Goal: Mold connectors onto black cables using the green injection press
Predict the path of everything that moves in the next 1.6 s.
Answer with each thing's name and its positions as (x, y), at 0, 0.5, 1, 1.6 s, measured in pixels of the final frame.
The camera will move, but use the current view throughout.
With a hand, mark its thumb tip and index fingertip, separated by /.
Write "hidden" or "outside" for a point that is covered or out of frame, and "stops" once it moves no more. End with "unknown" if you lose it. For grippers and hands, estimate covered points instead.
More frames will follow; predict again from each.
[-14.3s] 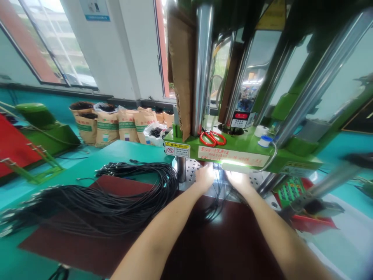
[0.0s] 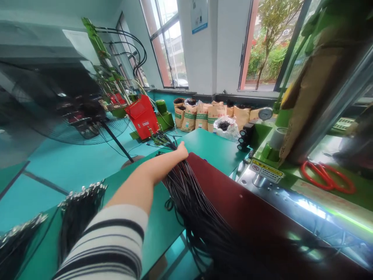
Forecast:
large bundle of black cables: (207, 229) (211, 230) outside (274, 265)
left hand: (188, 159)/(186, 158) (194, 162)/(198, 162) outside (250, 228)/(267, 228)

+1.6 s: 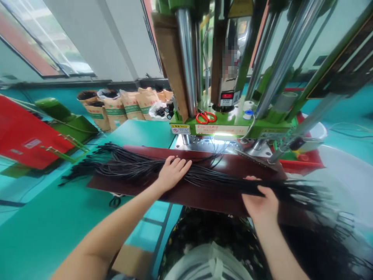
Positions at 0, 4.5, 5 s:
large bundle of black cables: (195, 175) (160, 172) (160, 172)
left hand: (182, 167)/(191, 160) (200, 211)/(199, 207) (187, 240)/(187, 237)

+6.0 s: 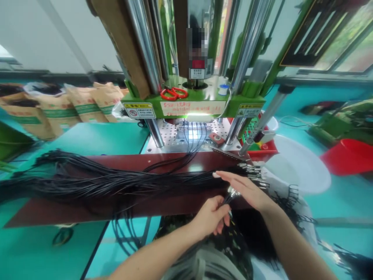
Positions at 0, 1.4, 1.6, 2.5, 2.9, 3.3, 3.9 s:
metal connector holder bar: (226, 153) (221, 156) (225, 159) (224, 169) (224, 169) (228, 167) (223, 167)
small bunch of black cables with metal plugs: (227, 200) (200, 179) (203, 180) (221, 189) (220, 189) (207, 179) (216, 184)
left hand: (230, 205)/(228, 210) (210, 176)/(206, 182) unknown
right hand: (229, 180)/(218, 173) (238, 162)/(240, 161) (238, 169)/(240, 169) (234, 183)/(228, 178) (232, 184)/(229, 176) (236, 183)/(232, 176) (234, 185)/(229, 178)

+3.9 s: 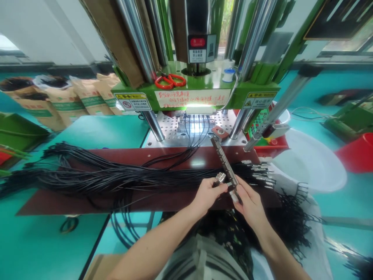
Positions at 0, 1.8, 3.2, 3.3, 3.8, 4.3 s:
metal connector holder bar: (226, 165) (225, 165) (218, 172) stops
small bunch of black cables with metal plugs: (217, 183) (208, 179) (212, 181) stops
left hand: (230, 183)/(225, 190) (209, 170)/(209, 174) (210, 167)/(209, 176) (209, 167)/(209, 176) (209, 167)/(208, 176) (205, 163)/(202, 175)
right hand: (237, 184)/(232, 176) (237, 185)/(235, 176) (232, 187)/(229, 178) (232, 187)/(229, 178) (230, 189)/(228, 178) (233, 188)/(229, 179)

